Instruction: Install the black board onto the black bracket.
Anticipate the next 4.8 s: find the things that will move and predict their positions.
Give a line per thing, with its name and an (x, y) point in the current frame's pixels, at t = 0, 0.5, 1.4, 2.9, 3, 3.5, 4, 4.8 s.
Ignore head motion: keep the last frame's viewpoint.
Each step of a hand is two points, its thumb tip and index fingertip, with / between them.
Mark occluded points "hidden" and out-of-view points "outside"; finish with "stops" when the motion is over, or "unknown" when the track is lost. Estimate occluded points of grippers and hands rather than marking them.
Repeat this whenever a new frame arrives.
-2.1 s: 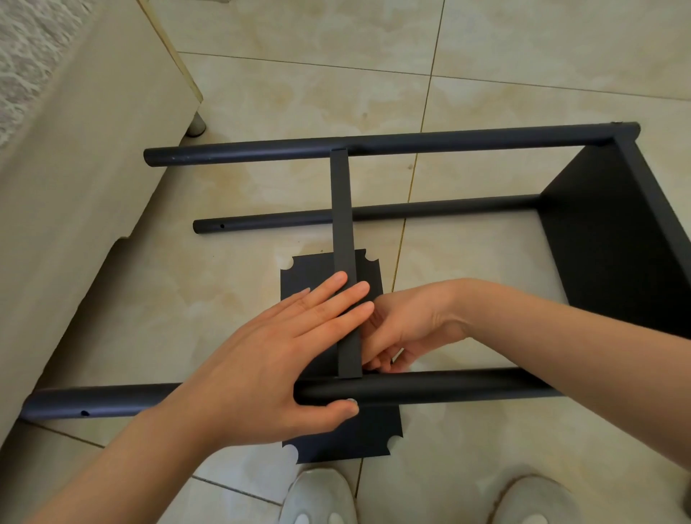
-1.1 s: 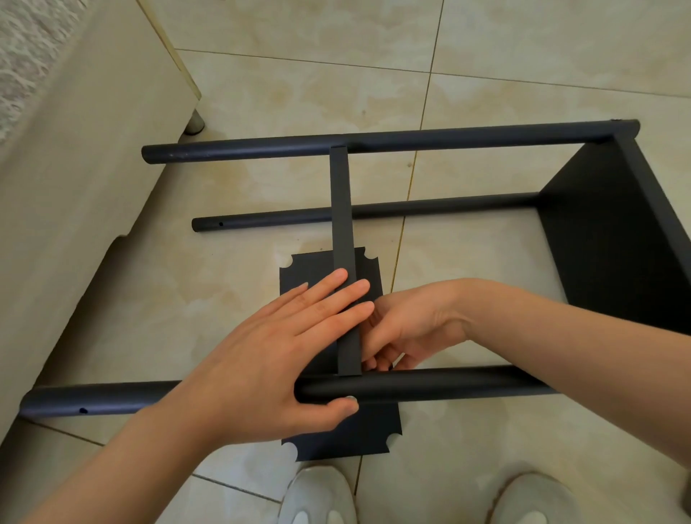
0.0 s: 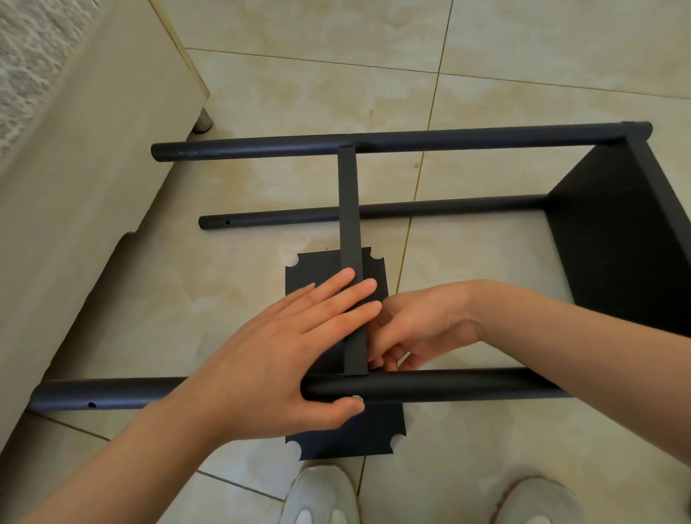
black shelf rack with four poles: (351, 252) (350, 252) (351, 253) (354, 286) (354, 292) (354, 294) (371, 280) (558, 121)
left hand: (366, 399)/(380, 298) (367, 398)/(381, 297) (367, 397)/(381, 296) (362, 400)/(365, 323) (338, 397)/(348, 355) (287, 376)/(300, 365) (293, 361)/(295, 355) (409, 10)/outside
right hand: (362, 364)/(364, 370) (355, 362)/(358, 374) (355, 361)/(351, 370) (374, 359)/(362, 359) (379, 367)/(366, 362) (433, 393)/(403, 378) (457, 378)/(422, 365) outside/(652, 264)

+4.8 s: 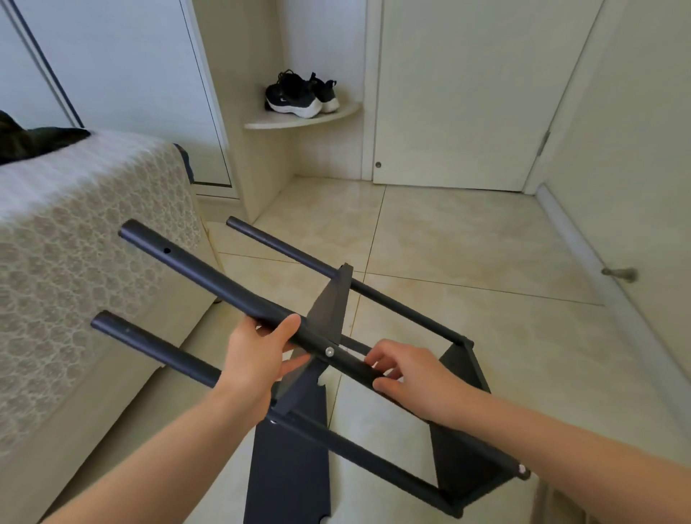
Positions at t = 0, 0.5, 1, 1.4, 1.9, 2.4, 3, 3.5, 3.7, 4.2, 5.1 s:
black shelf rack with four poles: (324, 330) (397, 308) (465, 335) (446, 346) (457, 351) (467, 371) (442, 385) (448, 393) (446, 386) (428, 384) (425, 380)
left hand: (293, 317)/(285, 309) (370, 312)/(356, 293) (399, 358)/(393, 322) (377, 386)/(382, 356) (377, 369)/(385, 343) (344, 360)/(351, 328) (311, 377)/(312, 345) (353, 438)/(345, 454) (439, 415)/(442, 410) (530, 457)/(552, 385) (521, 449)/(533, 386)
right hand: (370, 379)/(362, 361) (406, 403)/(409, 387) (561, 332)/(579, 327) (546, 298)/(565, 285) (593, 321)/(599, 305) (625, 380)/(636, 343) (590, 415)/(593, 377) (598, 426)/(597, 389) (594, 426)/(592, 389) (602, 431)/(596, 391) (602, 440)/(586, 394)

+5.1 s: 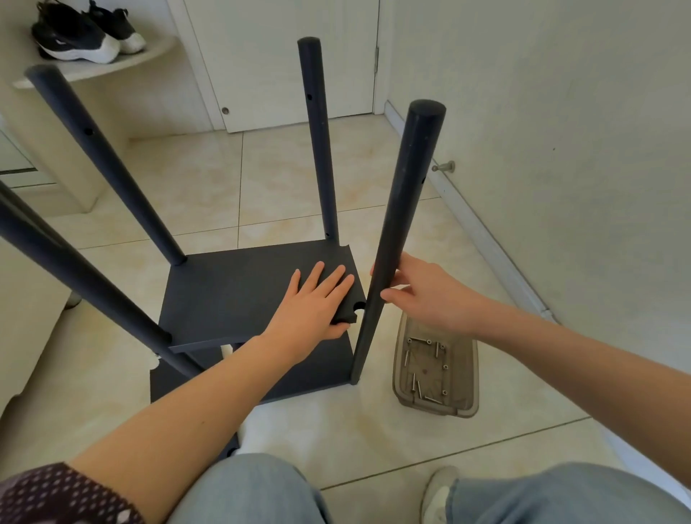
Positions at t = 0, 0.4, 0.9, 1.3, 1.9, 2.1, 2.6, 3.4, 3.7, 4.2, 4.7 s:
left hand: (349, 319)/(351, 271) (350, 319)/(353, 269) (370, 307)/(353, 268) (373, 303)/(350, 272) (368, 306)/(350, 274) (370, 303)/(350, 277) (370, 303)/(350, 278) (372, 305)/(356, 270) (372, 307)/(356, 269) (373, 305)/(366, 282) (369, 297)/(359, 275)
right hand: (378, 287)/(368, 261) (364, 283)/(355, 253) (361, 281)/(358, 258) (423, 327)/(419, 320) (416, 387)/(412, 380) (415, 386)/(412, 378) (418, 392)/(415, 390) (411, 323)/(411, 325) (368, 253)/(369, 256) (315, 213)/(332, 202) (323, 216)/(332, 219)

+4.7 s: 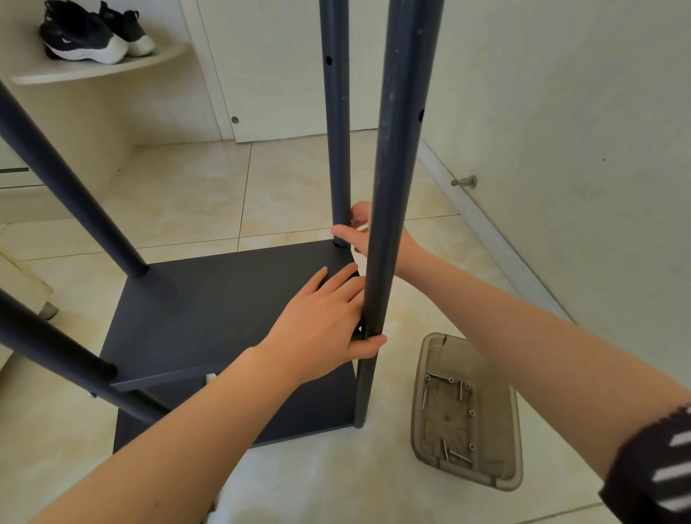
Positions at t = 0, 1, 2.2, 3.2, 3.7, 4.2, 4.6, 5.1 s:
silver bolt: hidden (413, 344) (411, 353) (400, 348) (378, 333) (369, 325) (365, 325) hidden
left hand: (391, 331)/(376, 300) (362, 360)/(370, 372) (389, 363)/(386, 345) (390, 366)/(388, 350) (357, 330)/(357, 326) (354, 324)/(354, 324) (351, 328)/(355, 331) (351, 328)/(353, 329)
right hand: (333, 224)/(344, 228) (420, 350)/(414, 338) (418, 361)/(413, 350) (402, 352)/(407, 349) (393, 345)/(384, 314) (382, 339)/(374, 316) (376, 335)/(369, 314) (370, 336)/(375, 320)

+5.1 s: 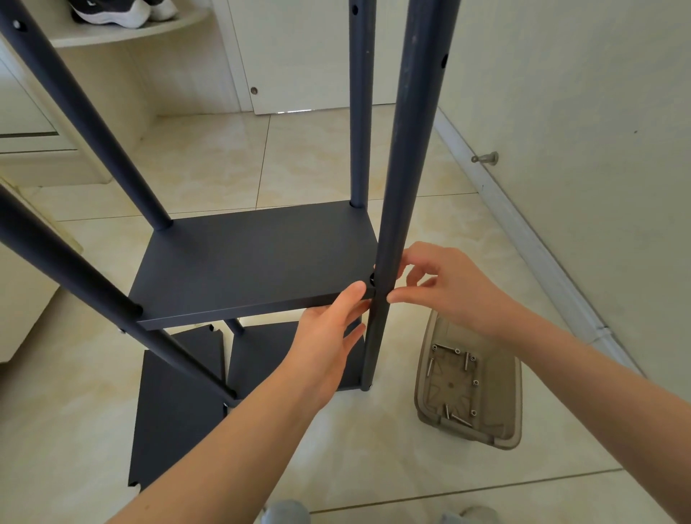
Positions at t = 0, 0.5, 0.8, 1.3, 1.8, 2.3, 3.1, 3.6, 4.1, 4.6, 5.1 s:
left hand: (362, 282)/(364, 286) (370, 291)/(373, 303) (383, 300)/(368, 274) (400, 289)/(375, 263) (389, 288)/(367, 260) (389, 292)/(363, 275) (385, 294)/(362, 270) (385, 291)/(362, 264) (386, 289)/(362, 264) (395, 287)/(367, 262) (395, 287)/(363, 253)
right hand: (380, 289)/(386, 273) (388, 295)/(368, 272) (385, 289)/(367, 276) (395, 270)/(381, 260) (365, 256)/(351, 275) (411, 282)/(396, 290) (444, 371)/(442, 373) (448, 358)/(433, 346) (447, 356)/(441, 357) (442, 348)/(441, 345) (415, 290)/(403, 298)

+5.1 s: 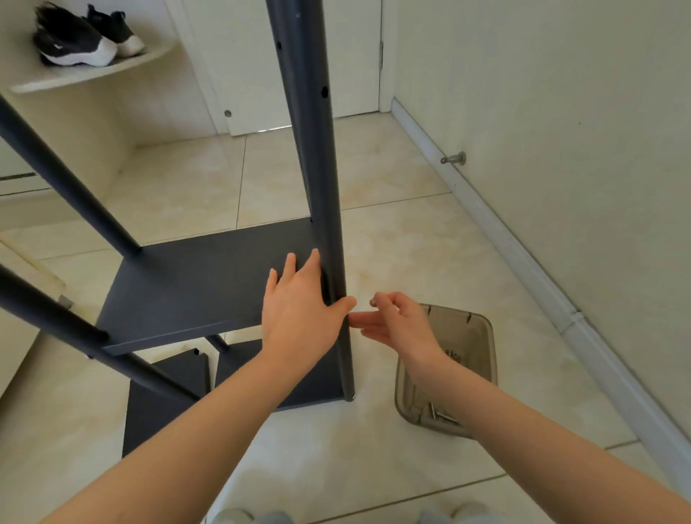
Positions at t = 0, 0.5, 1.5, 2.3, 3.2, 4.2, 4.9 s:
black shelf rack with four poles: (211, 283) (182, 271) (129, 306) (86, 367) (80, 381) (86, 373) (91, 368)
silver bolt: hidden hidden hidden (85, 380) (79, 399) hidden hidden
small silver nut: (374, 301) (340, 280) hidden hidden hidden (126, 357) hidden
left hand: (353, 293)/(322, 263) (326, 266)/(300, 235) (132, 292)/(114, 258) (77, 389)/(64, 349) (72, 399)/(35, 458) (82, 394)/(108, 343) (82, 396)/(103, 346)
right hand: (377, 294)/(368, 302) (342, 277)/(338, 286) (230, 237)/(234, 238) (166, 305)/(168, 307) (158, 337)/(167, 335) (127, 353)/(122, 356) (104, 379)/(101, 388)

